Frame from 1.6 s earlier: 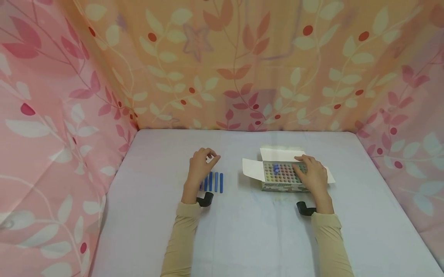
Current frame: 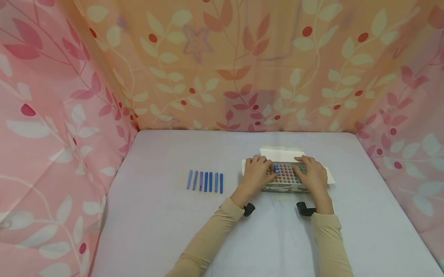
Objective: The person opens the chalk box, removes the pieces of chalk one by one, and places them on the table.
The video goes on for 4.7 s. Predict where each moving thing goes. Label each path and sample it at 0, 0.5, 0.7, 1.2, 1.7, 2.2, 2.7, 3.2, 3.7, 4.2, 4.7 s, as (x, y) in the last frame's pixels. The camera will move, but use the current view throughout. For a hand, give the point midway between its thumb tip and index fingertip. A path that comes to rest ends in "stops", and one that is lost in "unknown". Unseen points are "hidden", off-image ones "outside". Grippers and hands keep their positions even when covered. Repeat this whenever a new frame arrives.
blue chalk stick: hidden hidden hidden (275, 168) (274, 165) (270, 161) (256, 164) (243, 164) (225, 163) (209, 162) (191, 170)
left hand: (274, 174) (275, 174) (275, 175) (276, 171) (276, 167) (269, 162) (254, 160) (240, 160) (222, 159) (205, 160) (188, 166)

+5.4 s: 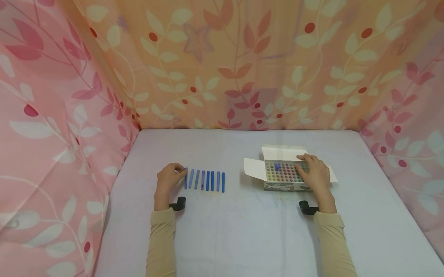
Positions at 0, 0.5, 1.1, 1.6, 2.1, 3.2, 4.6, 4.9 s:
left hand: (183, 172) (185, 172) (185, 170) (201, 162) (228, 163) (274, 167) (279, 169) (279, 169)

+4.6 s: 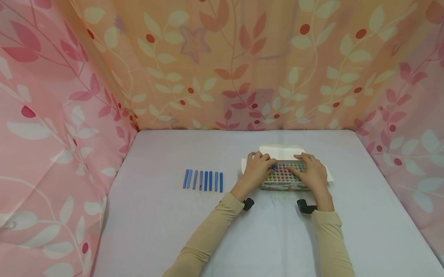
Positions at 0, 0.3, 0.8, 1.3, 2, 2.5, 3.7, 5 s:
dark blue chalk stick: (275, 166) (274, 166) (274, 162) (264, 156) (215, 152) (187, 153) (179, 181) hidden
left hand: (276, 169) (276, 168) (275, 163) (265, 157) (214, 149) (185, 151) (177, 172) (188, 162)

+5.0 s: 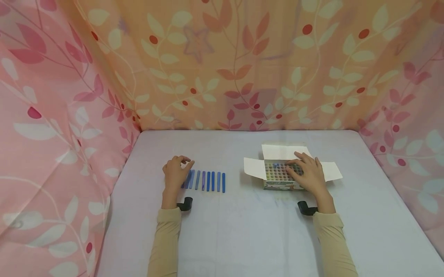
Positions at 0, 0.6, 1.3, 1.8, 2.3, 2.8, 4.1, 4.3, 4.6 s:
grey-blue chalk stick: hidden hidden hidden hidden (274, 163) (274, 158) (230, 161) (220, 162) (208, 164)
left hand: (191, 163) (236, 157) (271, 167) (275, 167) (275, 163) (273, 156) (227, 155) (217, 156) (204, 158)

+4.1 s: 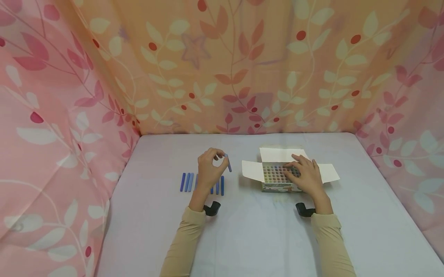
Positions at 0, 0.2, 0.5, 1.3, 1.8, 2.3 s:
grey-blue chalk stick: (228, 163) (218, 164) (206, 166) (178, 178) (177, 182) (177, 183)
left hand: (225, 157) (216, 158) (203, 160) (174, 170) (175, 173) (177, 174)

